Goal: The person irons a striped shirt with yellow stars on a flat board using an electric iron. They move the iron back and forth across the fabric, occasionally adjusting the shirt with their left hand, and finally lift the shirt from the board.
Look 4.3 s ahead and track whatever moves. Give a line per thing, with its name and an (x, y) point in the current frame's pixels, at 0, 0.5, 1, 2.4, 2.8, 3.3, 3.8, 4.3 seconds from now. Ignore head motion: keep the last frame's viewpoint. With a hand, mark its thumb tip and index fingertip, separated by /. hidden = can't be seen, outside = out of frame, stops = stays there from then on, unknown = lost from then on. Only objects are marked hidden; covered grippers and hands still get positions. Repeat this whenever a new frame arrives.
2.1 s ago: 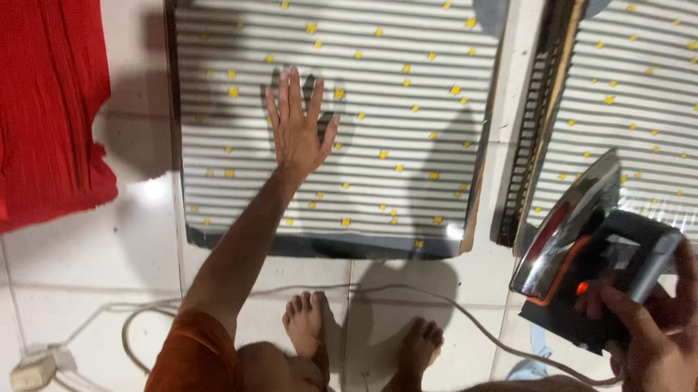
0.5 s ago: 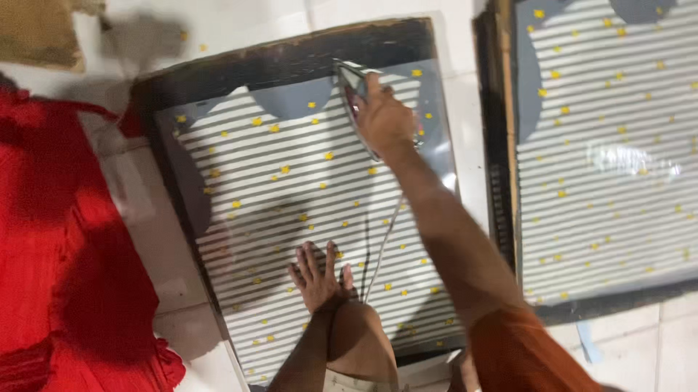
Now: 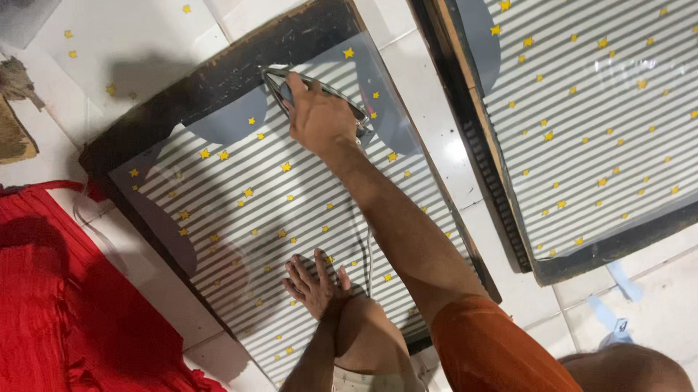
chrome and grey electric iron: (314, 105) (345, 128) (363, 129) (331, 140) (287, 161) (283, 161) (230, 171) (224, 172)
right hand: (292, 110)/(294, 86) (335, 133)/(342, 112) (352, 124)/(366, 104) (324, 133)/(332, 113) (283, 161)/(289, 142) (277, 162)/(286, 145) (230, 175)/(229, 155) (218, 170)/(223, 153)

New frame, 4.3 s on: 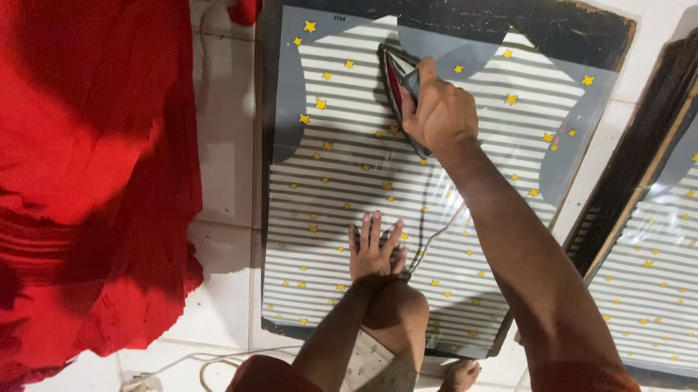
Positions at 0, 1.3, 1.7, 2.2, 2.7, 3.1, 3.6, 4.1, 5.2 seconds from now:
chrome and grey electric iron: (408, 98) (379, 112) (379, 113) (359, 92) (359, 93) (353, 100) (319, 109) (314, 105) (321, 114)
left hand: (407, 248)/(401, 222) (347, 195)/(320, 165) (346, 194)/(320, 164) (348, 197)/(318, 166) (321, 208)/(303, 177) (327, 208)/(306, 180) (318, 208)/(300, 181) (318, 206)/(295, 178) (316, 209)/(289, 181)
right hand: (406, 92)/(425, 80) (384, 124)/(392, 95) (384, 123)/(393, 95) (365, 100)/(377, 51) (351, 86)/(372, 64) (341, 81)/(367, 73) (307, 97)/(334, 62) (297, 85)/(326, 85) (291, 120)/(313, 106)

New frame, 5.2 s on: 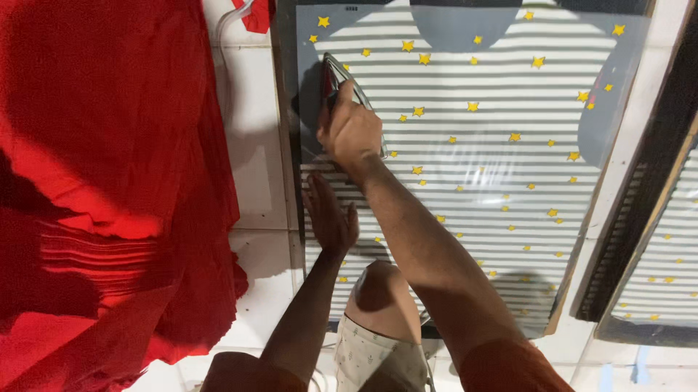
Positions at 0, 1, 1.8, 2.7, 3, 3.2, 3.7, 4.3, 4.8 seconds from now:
chrome and grey electric iron: (348, 107) (349, 106) (359, 147) (363, 136) (410, 143) (417, 141) (423, 136) (472, 142) (475, 141)
left hand: (353, 203)/(323, 179) (347, 203)/(321, 182) (343, 203)/(320, 180) (346, 195)/(327, 173) (349, 193)/(329, 171) (350, 193)/(331, 171) (371, 192)/(354, 167) (381, 189)/(362, 165) (387, 185)/(370, 160)
right hand: (319, 117)/(339, 100) (323, 111)/(346, 79) (354, 147)/(364, 130) (341, 149)/(357, 135) (400, 138)/(414, 125) (410, 132)/(424, 123) (410, 134)/(427, 121) (472, 129)/(488, 123) (477, 126)/(488, 126)

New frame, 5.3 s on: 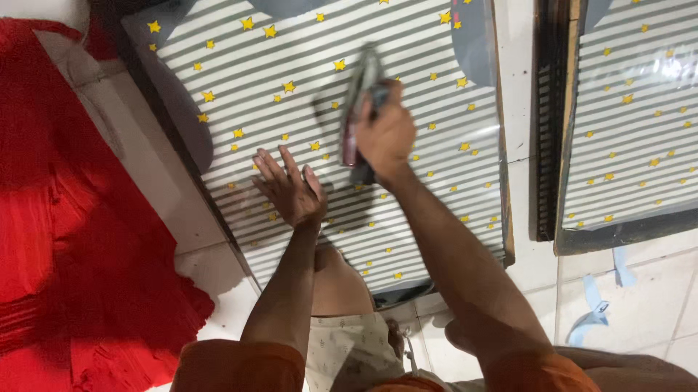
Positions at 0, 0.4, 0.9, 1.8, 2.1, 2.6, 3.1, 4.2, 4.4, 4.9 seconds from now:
chrome and grey electric iron: (365, 114) (387, 113) (391, 112) (433, 113) (439, 113) (471, 120) (472, 126) (485, 164) (484, 162) (484, 172)
left hand: (307, 167)/(282, 147) (307, 167)/(281, 148) (337, 160)/(315, 136) (336, 158)/(317, 136) (373, 158)/(358, 133) (374, 159)/(360, 134) (373, 167)/(354, 142) (424, 234)/(404, 216) (417, 236)/(396, 218) (424, 235)/(398, 222)
right hand: (367, 100)/(383, 86) (391, 95)/(405, 88) (391, 94)/(405, 89) (440, 97)/(454, 90) (445, 97)/(459, 89) (472, 107)/(486, 98) (475, 106)/(486, 101) (487, 148)/(494, 137) (483, 148)/(493, 137) (483, 158)/(486, 146)

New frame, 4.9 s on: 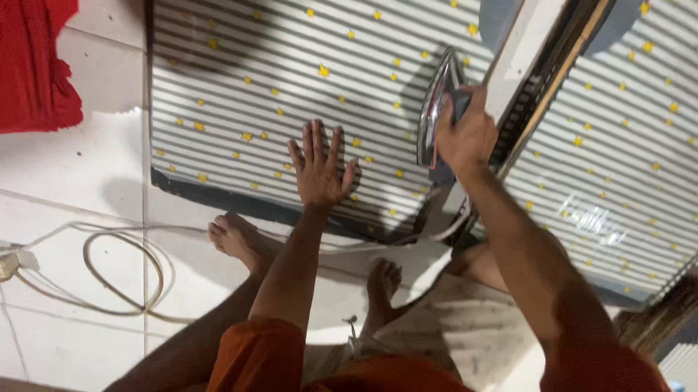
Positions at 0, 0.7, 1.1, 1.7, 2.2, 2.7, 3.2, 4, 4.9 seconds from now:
chrome and grey electric iron: (444, 115) (398, 93) (399, 95) (357, 29) (346, 29) (300, 12) (309, 17) outside outside
left hand: (355, 161)/(339, 128) (326, 151)/(303, 121) (314, 151)/(286, 124) (311, 147)/(285, 122) (312, 148)/(285, 122) (299, 150)/(273, 123) (239, 126)/(198, 111) (238, 128)/(198, 113) (207, 135)/(170, 120)
right hand: (452, 96)/(460, 90) (398, 82)/(413, 71) (397, 78)/(414, 70) outside outside outside outside outside outside

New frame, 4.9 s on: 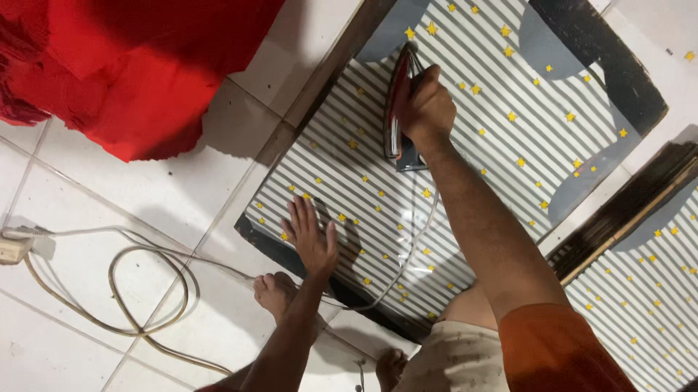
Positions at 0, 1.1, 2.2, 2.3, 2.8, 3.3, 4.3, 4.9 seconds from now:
chrome and grey electric iron: (407, 107) (354, 122) (353, 128) (342, 138) (313, 172) (314, 172) (296, 208) (296, 209)
left hand: (331, 222)/(306, 200) (300, 209)/(268, 193) (271, 222)/(238, 217) (269, 222)/(236, 217) (266, 226)/(235, 218) (302, 240)/(267, 220) (310, 262)/(275, 247) (319, 273)/(292, 257)
right hand: (406, 77)/(421, 84) (351, 94)/(368, 97) (351, 99)/(368, 99) (342, 117)/(350, 112) (307, 155)/(315, 146) (300, 150)/(313, 146) (284, 195)/(292, 182) (284, 195)/(291, 184)

